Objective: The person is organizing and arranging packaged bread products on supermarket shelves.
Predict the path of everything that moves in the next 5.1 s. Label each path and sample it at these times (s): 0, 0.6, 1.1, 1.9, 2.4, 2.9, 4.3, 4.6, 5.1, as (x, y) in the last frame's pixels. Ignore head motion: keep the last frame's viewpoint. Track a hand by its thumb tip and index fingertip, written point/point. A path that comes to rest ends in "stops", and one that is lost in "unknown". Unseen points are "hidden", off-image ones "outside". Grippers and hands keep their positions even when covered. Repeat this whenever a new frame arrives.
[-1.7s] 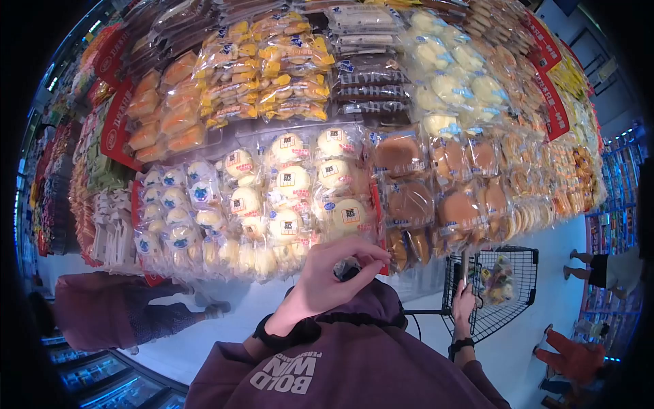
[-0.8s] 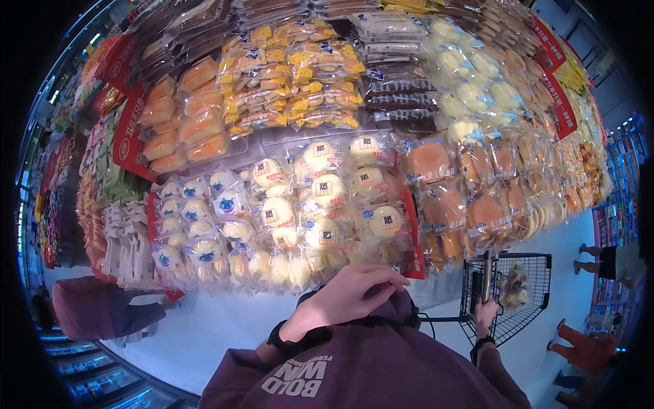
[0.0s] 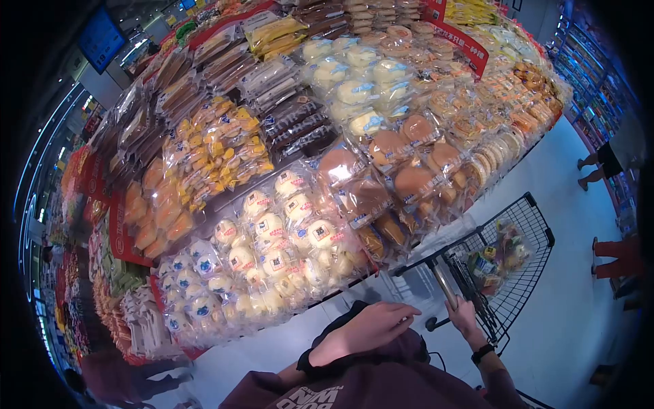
black wire shopping cart: (488, 270) (470, 288) (449, 297) (417, 312) (418, 310) (436, 301) stops
left hand: (407, 324)/(417, 313) (400, 340)/(415, 326) (360, 344)/(371, 334) (306, 356)/(316, 348) (315, 351)/(324, 348) (349, 336)/(349, 332) (362, 330)/(360, 331) (364, 330)/(359, 331) (356, 341)/(359, 333)
right hand: (446, 304)/(454, 304) (413, 340)/(419, 331) (377, 355)/(381, 347) (323, 366)/(327, 354) (321, 367)/(324, 351) (346, 353)/(354, 335) (475, 268)/(477, 275) (477, 266)/(477, 270) (454, 302)/(459, 296)

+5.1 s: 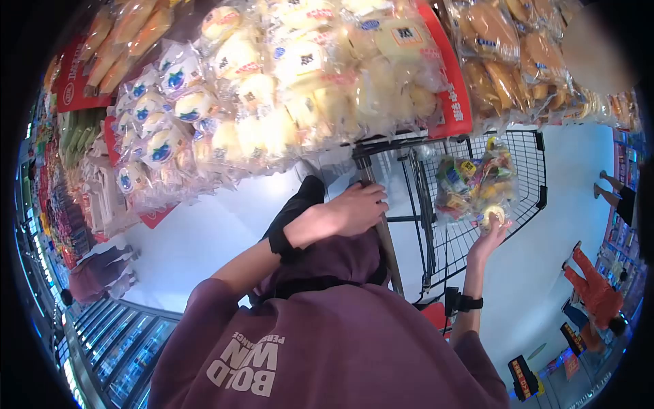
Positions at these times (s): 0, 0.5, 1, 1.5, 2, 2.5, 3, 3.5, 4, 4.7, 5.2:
black wire shopping cart: (465, 204) (477, 193) stops
wrapped steamed cake with orange label: (495, 217) (222, 197) (123, 209) (117, 217) (121, 215) (133, 199) (118, 202) (136, 185) (136, 185) (126, 179) (134, 173)
left hand: (378, 221)/(382, 210) (230, 222)/(226, 190) (111, 207)/(128, 192) (106, 222)/(95, 186) (119, 220)/(120, 201) (138, 215)/(136, 189) (133, 204)/(105, 185) (141, 191)/(126, 180) (147, 190)/(118, 170) (115, 191)/(133, 172) (116, 187)/(134, 171)
right hand: (495, 216)/(499, 210) (218, 179)/(232, 162) (120, 211)/(119, 177) (127, 230)/(128, 183) (112, 208)/(116, 185) (120, 196)/(135, 171) (128, 209)/(105, 189) (148, 195)/(129, 189) (150, 207)/(130, 163) (119, 178)/(129, 130) (129, 159)/(151, 122)

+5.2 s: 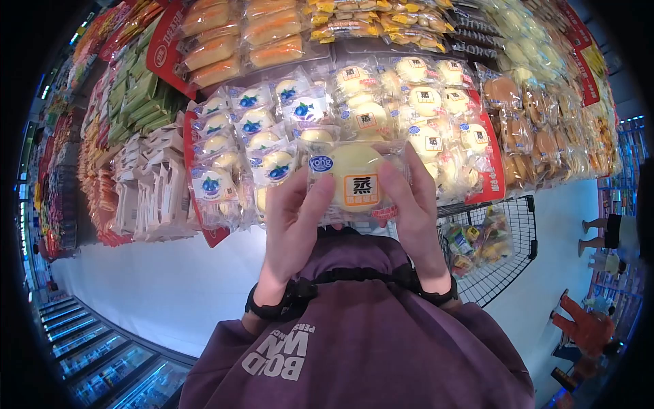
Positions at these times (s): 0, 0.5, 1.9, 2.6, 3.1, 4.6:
wrapped steamed cake with orange label: (356, 178) (299, 168) (373, 179) (366, 190) (345, 182) (339, 186)
left hand: (330, 181)/(344, 176) (284, 164)/(273, 145) (359, 190)/(358, 162) (355, 189)/(353, 166) (321, 168)/(328, 157) (330, 206)/(315, 168)
right hand: (380, 166)/(373, 146) (324, 219)/(343, 151) (373, 196)/(392, 156) (375, 182)/(377, 163) (360, 193)/(383, 140) (341, 204)/(350, 167)

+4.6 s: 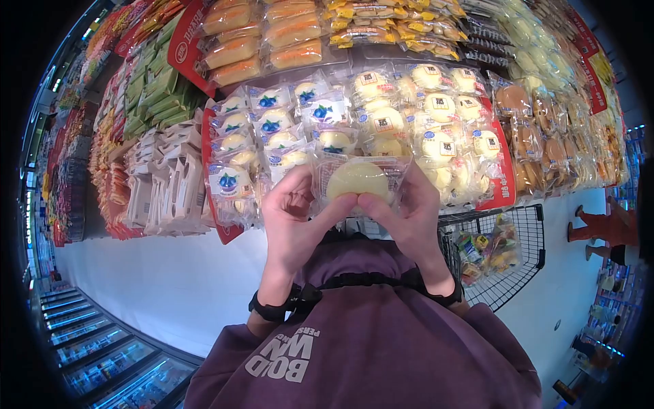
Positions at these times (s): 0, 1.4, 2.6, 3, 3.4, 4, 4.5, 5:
wrapped steamed cake with orange label: (359, 184) (372, 197) (378, 180) (364, 182) (377, 155) (386, 153) stops
left hand: (350, 204)/(336, 166) (364, 209)/(364, 172) (344, 193)/(369, 165) (340, 185)/(339, 160) (348, 183)/(347, 159) (388, 202)/(386, 157) (383, 199)/(387, 171) (382, 200)/(387, 178)
right hand: (361, 201)/(370, 166) (380, 212)/(388, 179) (369, 194)/(373, 161) (369, 193)/(362, 160) (388, 171)/(378, 148) (400, 174)/(392, 153) (393, 162)/(390, 132) (383, 144)/(377, 115)

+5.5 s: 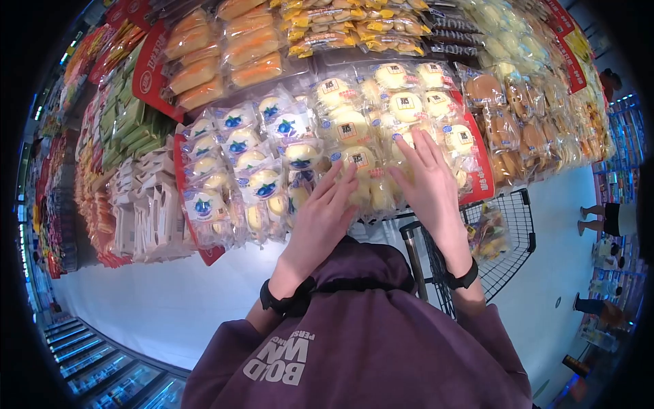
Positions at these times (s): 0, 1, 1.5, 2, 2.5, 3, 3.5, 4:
black wire shopping cart: (482, 243) (482, 243) (482, 243) (482, 243) (477, 252) (467, 251) (464, 259) (469, 260)
left hand: (355, 208)/(357, 187) (263, 195)/(262, 171) (251, 200)/(251, 173) (279, 273)/(289, 259) (293, 284)/(304, 276) (349, 279)/(354, 270) (420, 278)/(425, 272) (432, 255)/(427, 249)
right hand: (399, 168)/(405, 140) (297, 206)/(295, 172) (285, 193)/(282, 160) (385, 255)/(389, 244) (412, 280)/(427, 276) (409, 273)/(417, 273) (407, 281)/(416, 273) (482, 249)/(481, 250)

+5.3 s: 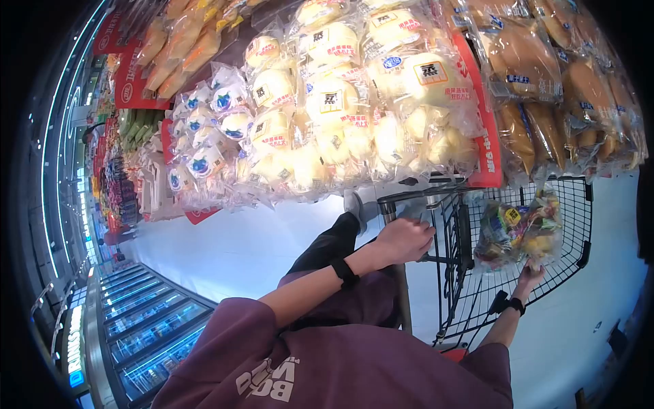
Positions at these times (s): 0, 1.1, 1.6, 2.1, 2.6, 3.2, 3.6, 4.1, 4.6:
black wire shopping cart: (501, 251) (263, 317) stops
wrapped cake with blueberry label: hidden (184, 233) (177, 238) (174, 218) (169, 220) (172, 227) (171, 229) (169, 234) (172, 236)
left hand: (429, 240)/(423, 237) (184, 242)/(194, 225) (175, 244)/(183, 225) (171, 224)/(180, 213) (167, 235)/(175, 219) (169, 237)/(176, 223) (162, 229)/(176, 226) (171, 247)/(164, 224) (175, 246)/(167, 226)
right hand: (542, 265)/(538, 257) (188, 247)/(176, 224) (171, 236)/(170, 213) (172, 228)/(176, 209) (173, 237)/(174, 208) (174, 232)/(179, 228) (172, 230)/(180, 236) (178, 243)/(168, 229) (182, 244)/(168, 232)

